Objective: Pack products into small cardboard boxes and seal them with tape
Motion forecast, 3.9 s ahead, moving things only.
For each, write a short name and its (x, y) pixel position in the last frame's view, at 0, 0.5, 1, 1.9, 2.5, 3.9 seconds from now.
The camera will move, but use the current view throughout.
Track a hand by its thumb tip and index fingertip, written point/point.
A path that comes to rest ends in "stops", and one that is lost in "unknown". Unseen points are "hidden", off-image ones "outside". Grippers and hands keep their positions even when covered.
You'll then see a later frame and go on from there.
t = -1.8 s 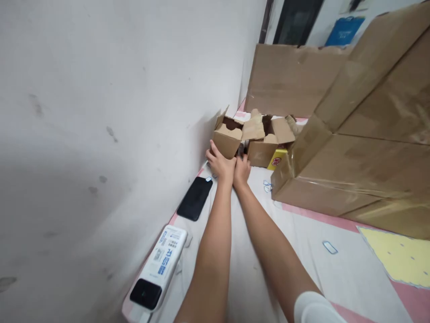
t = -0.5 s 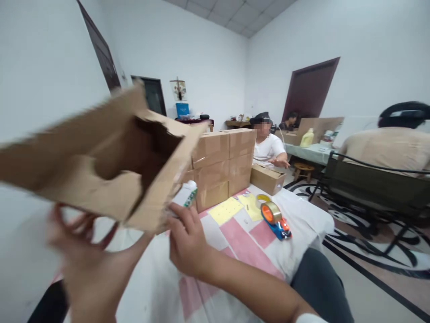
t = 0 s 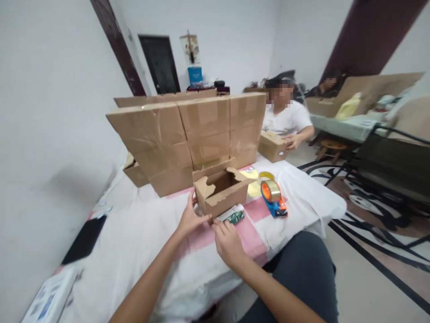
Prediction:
small brown cardboard box: (222, 191) (227, 194) stops
green and white tube: (231, 215) (229, 222) (225, 232) (236, 224) (236, 229) (228, 176)
left hand: (211, 214)/(194, 189) (207, 221)/(191, 193) (197, 214)/(197, 204) (178, 205)/(179, 206) (177, 206)/(177, 205) (176, 206)/(174, 198)
right hand: (218, 232)/(210, 224) (235, 229)/(228, 215) (234, 236)/(227, 222) (240, 228)/(238, 215) (241, 232)/(238, 215) (226, 194)/(222, 170)

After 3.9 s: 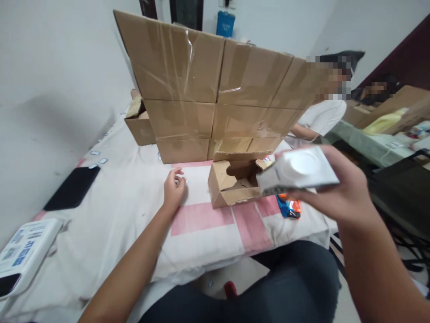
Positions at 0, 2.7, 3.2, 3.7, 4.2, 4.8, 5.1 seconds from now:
small brown cardboard box: (236, 181) (226, 196) (233, 186) (237, 202) (236, 209) (246, 215) (246, 217)
green and white tube: (298, 170) (232, 192) (232, 192) hidden hidden hidden hidden
left hand: (183, 179)/(182, 170) (209, 206)/(200, 172) unknown
right hand: (280, 192)/(284, 158) (272, 193)/(258, 190) (291, 210)/(261, 190) (270, 201)/(272, 191) (268, 204)/(269, 175) (269, 202)/(264, 194) (305, 188)/(310, 177)

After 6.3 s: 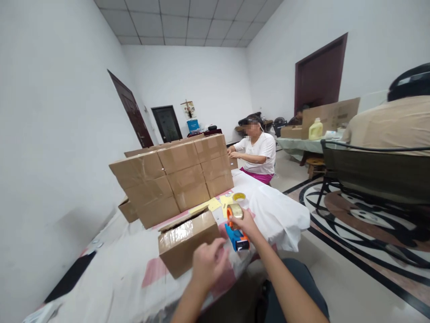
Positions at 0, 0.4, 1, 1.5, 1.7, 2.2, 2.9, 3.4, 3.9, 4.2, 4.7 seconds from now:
blue and orange tape dispenser: (236, 227) (238, 229) (235, 232) (241, 227) (243, 224) (259, 221) (241, 220) (236, 217) stops
left hand: (225, 248)/(225, 243) (242, 240)/(243, 241) (235, 236)/(237, 247) (239, 247)/(243, 256) (239, 250)/(242, 261) (238, 262)/(239, 271) (207, 257)/(201, 244) (193, 263)/(192, 256) (178, 253)/(178, 232) (178, 253)/(177, 236) (177, 253)/(176, 237)
right hand: (230, 216)/(233, 212) (239, 216)/(233, 213) (238, 216)/(233, 221) unknown

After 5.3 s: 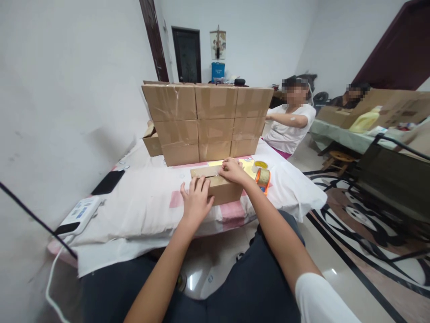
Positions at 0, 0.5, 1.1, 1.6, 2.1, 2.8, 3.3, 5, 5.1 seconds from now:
small brown cardboard box: (217, 183) (215, 186) (215, 186) (212, 191) (212, 193) (222, 178) (303, 176) (271, 151) (271, 151)
left hand: (212, 196)/(212, 181) (222, 196)/(222, 182) (222, 195)/(222, 184) (223, 200)/(225, 187) (219, 202)/(229, 189) (224, 202)/(234, 197) (225, 201)/(224, 207) (153, 144)/(144, 142) (151, 143)/(139, 142)
right hand: (219, 173)/(221, 175) (219, 174)/(222, 175) (218, 173)/(231, 164) (223, 176)/(230, 172) (240, 217)/(243, 181) (246, 198)/(262, 168) (301, 178)/(338, 177) (150, 136)/(150, 133) (153, 138)/(155, 132)

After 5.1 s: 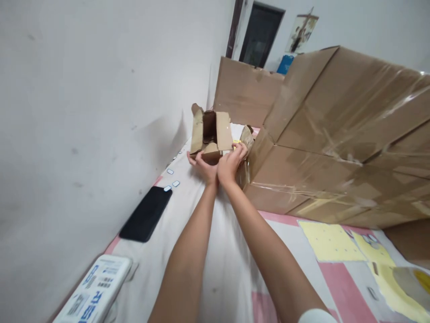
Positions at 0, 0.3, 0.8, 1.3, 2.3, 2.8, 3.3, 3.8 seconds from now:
small cardboard box with torn flaps: (210, 135) (202, 135) (194, 136) (186, 121) outside outside outside outside
yellow snack box: (236, 144) (233, 145) (219, 149) outside outside outside outside outside
left hand: (217, 156)/(203, 150) (213, 156)/(196, 152) (208, 156)/(188, 153) (199, 158)/(161, 152) outside/(344, 297) outside outside outside
right hand: (231, 154)/(234, 143) (224, 155)/(237, 145) (214, 161)/(227, 146) outside outside outside outside outside

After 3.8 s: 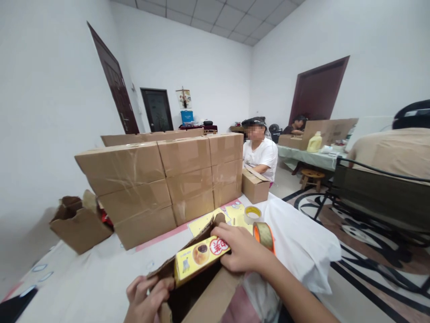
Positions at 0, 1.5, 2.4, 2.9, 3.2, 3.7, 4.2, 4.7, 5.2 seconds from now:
small cardboard box with torn flaps: (198, 283) (193, 278) (198, 271) (198, 271) (199, 273) (195, 270) (197, 260) (193, 257) (194, 257)
yellow snack box: (202, 257) (191, 257) stops
left hand: (168, 320)/(168, 294) (157, 293)/(157, 273) (158, 293)/(161, 264) (156, 291)/(161, 263) (158, 293)/(163, 266) (153, 293)/(153, 272) (159, 304)/(154, 282) (162, 305)/(152, 273) (163, 304)/(148, 285)
right hand: (226, 257)/(216, 244) (221, 241)/(210, 235) (232, 226)/(222, 217) (224, 231)/(216, 224) (223, 232)/(218, 228) (217, 214)/(217, 217) (217, 212)/(218, 216) stops

